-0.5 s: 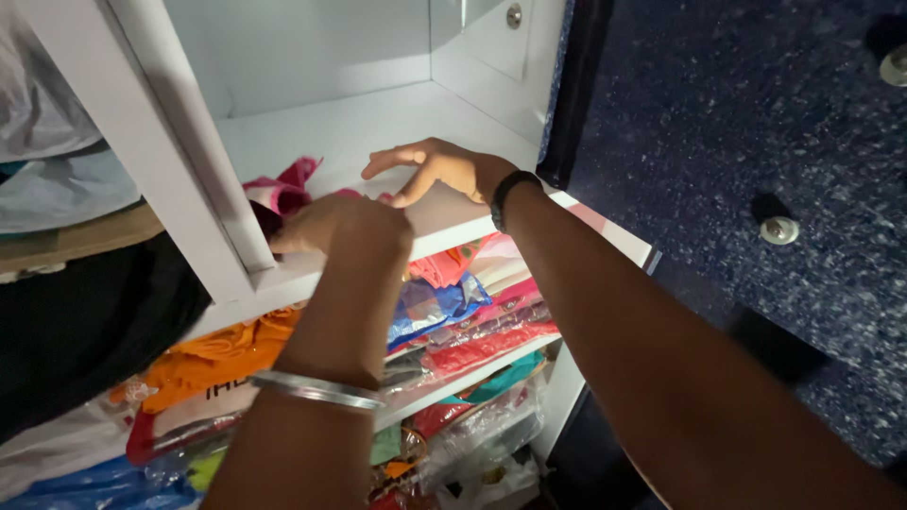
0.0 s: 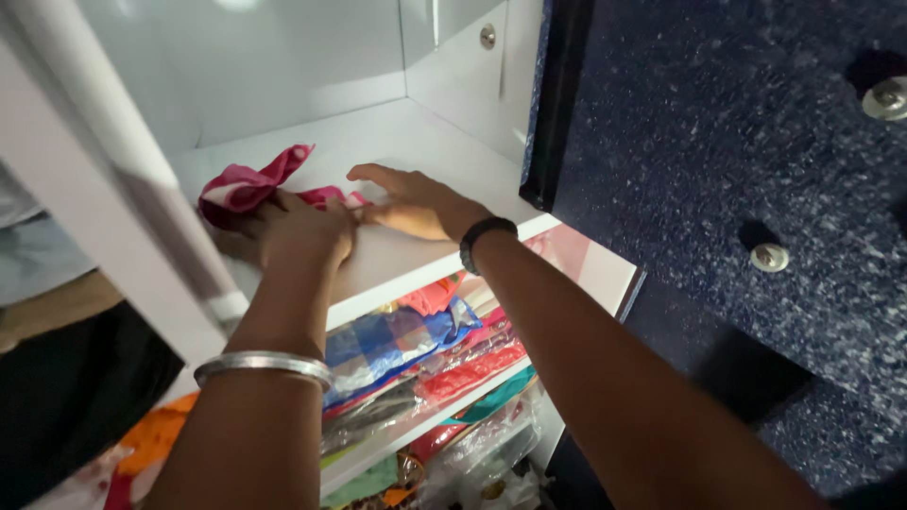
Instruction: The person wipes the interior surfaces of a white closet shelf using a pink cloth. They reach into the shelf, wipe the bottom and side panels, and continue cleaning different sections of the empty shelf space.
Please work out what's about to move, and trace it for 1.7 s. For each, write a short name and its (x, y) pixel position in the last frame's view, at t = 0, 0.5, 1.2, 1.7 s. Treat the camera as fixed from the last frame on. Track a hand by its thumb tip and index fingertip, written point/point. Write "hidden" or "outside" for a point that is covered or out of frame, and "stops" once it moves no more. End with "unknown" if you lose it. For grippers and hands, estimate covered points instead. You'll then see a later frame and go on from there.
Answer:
pink cloth: (262, 190) (275, 153) (329, 127) (320, 116)
left hand: (335, 196)/(265, 188) (339, 159)/(269, 151) (362, 142)/(336, 132) (359, 136)/(336, 118)
right hand: (366, 220)/(358, 182) (362, 191)/(370, 155) (355, 186)/(375, 154) (364, 180)/(373, 150)

